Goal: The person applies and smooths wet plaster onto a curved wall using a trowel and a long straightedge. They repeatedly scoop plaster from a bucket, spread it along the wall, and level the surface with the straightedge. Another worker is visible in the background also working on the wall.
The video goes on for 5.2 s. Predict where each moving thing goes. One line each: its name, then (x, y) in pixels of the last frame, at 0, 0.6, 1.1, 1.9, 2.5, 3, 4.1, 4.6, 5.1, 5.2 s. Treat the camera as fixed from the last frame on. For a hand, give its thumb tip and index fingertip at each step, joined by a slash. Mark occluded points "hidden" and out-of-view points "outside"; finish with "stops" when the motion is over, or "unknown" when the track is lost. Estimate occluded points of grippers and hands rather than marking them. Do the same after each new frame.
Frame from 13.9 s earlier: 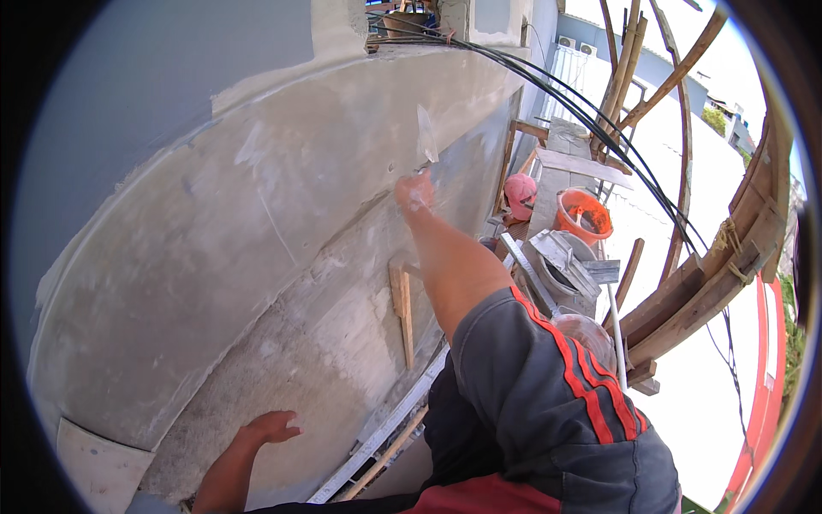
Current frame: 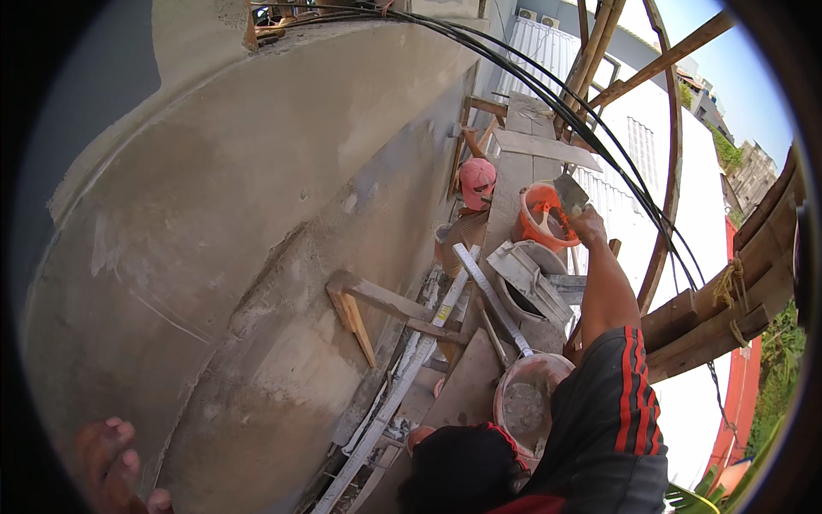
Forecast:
wooden-handled steel trowel: (574, 204) (560, 220) (560, 222) (584, 207) (604, 256) (619, 296) (505, 335) (517, 340) (524, 340) (536, 332)
plaster-coated pale orange bucket: (533, 401) (533, 401) (533, 401) (533, 401) (533, 401) (518, 384) (423, 308) (408, 308) (411, 309) (418, 313)
left hand: (158, 488)/(132, 457) (218, 444)/(209, 429) (223, 451)/(216, 430) (260, 450)/(257, 431) (479, 410)/(468, 409) (470, 400)/(474, 390) (399, 353)/(393, 333) (388, 349)/(382, 337) (389, 347)/(384, 336) (396, 349)/(391, 338)
right hand: (571, 219)/(580, 215) (552, 230)/(560, 232) (568, 231)/(570, 225) (588, 232)/(595, 218) (600, 285)/(603, 287) (593, 345)/(602, 337) (514, 373)/(523, 364) (520, 378)/(534, 356) (526, 372)/(539, 359) (531, 366)/(541, 358)

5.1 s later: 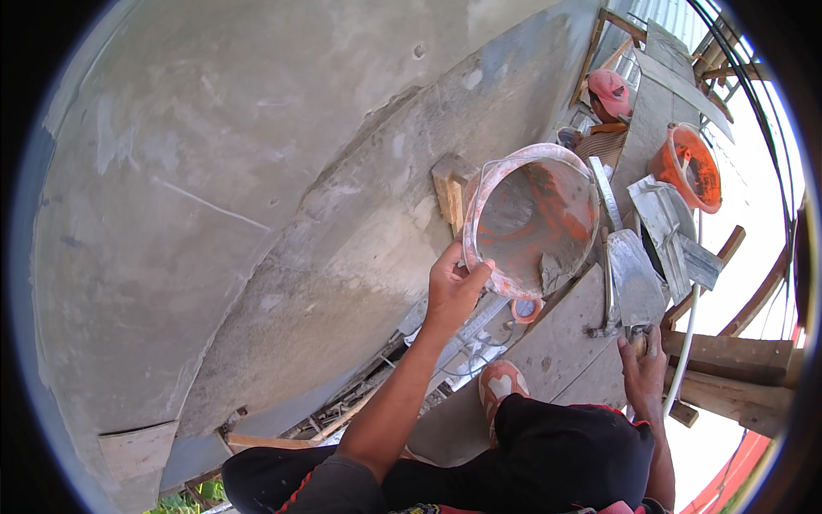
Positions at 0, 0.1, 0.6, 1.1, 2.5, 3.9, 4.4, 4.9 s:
wooden-handled steel trowel: (637, 301) (652, 296) (697, 289) (672, 302) (598, 261) (558, 256) (599, 265) (594, 278)
plaster-coated pale orange bucket: (532, 222) (539, 230) (588, 313) (557, 254) (570, 259) (549, 252) (547, 236) (555, 236)
left hand: (490, 263)/(487, 247) (497, 267)/(494, 251) (546, 321)/(546, 313) (512, 284)/(508, 274) (524, 292)/(522, 277) (498, 284)/(501, 263) (490, 273)/(488, 260) (497, 275)/(497, 258)
right hand: (627, 340)/(643, 328) (634, 335)/(645, 328) (667, 322)/(668, 321) (656, 333)/(663, 330) (587, 292)/(592, 287) (570, 297)/(573, 258) (593, 296)/(598, 279) (590, 308)/(590, 294)

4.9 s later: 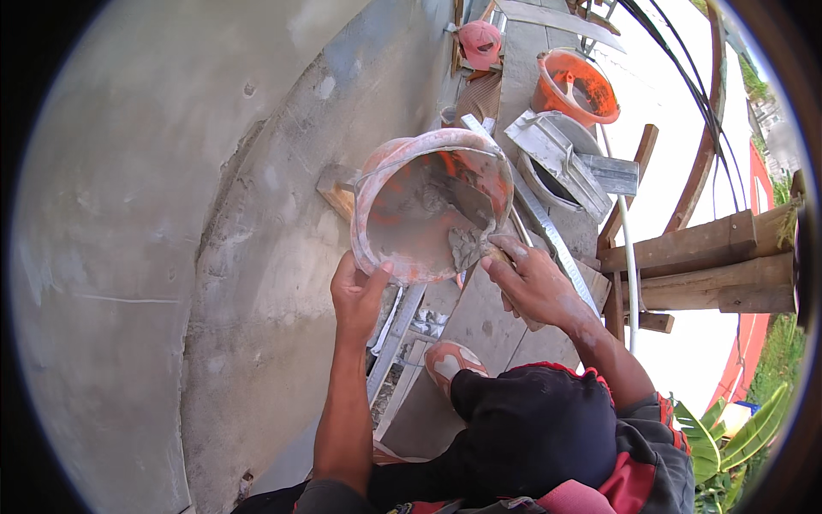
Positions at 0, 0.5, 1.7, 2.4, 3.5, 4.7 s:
wooden-handled steel trowel: (485, 231) (446, 267) (477, 224) (489, 231) (577, 257) (608, 202)
plaster-coated pale orange bucket: (432, 206) (433, 212) (399, 181) (380, 177) (504, 306) (507, 303)
long aluminium straightedge: (537, 213) (537, 213) (537, 213) (537, 213) (526, 204) (536, 130)
left hand: (387, 265)/(382, 249) (377, 269)/(374, 262) (355, 243)/(355, 241) (331, 245)/(330, 241) (445, 301)/(446, 304) (446, 283)/(442, 287)
right hand: (489, 263)/(491, 248) (459, 261)/(447, 287) (494, 273)/(500, 247) (515, 276)/(495, 288) (574, 300)/(584, 287) (585, 258)/(590, 238)

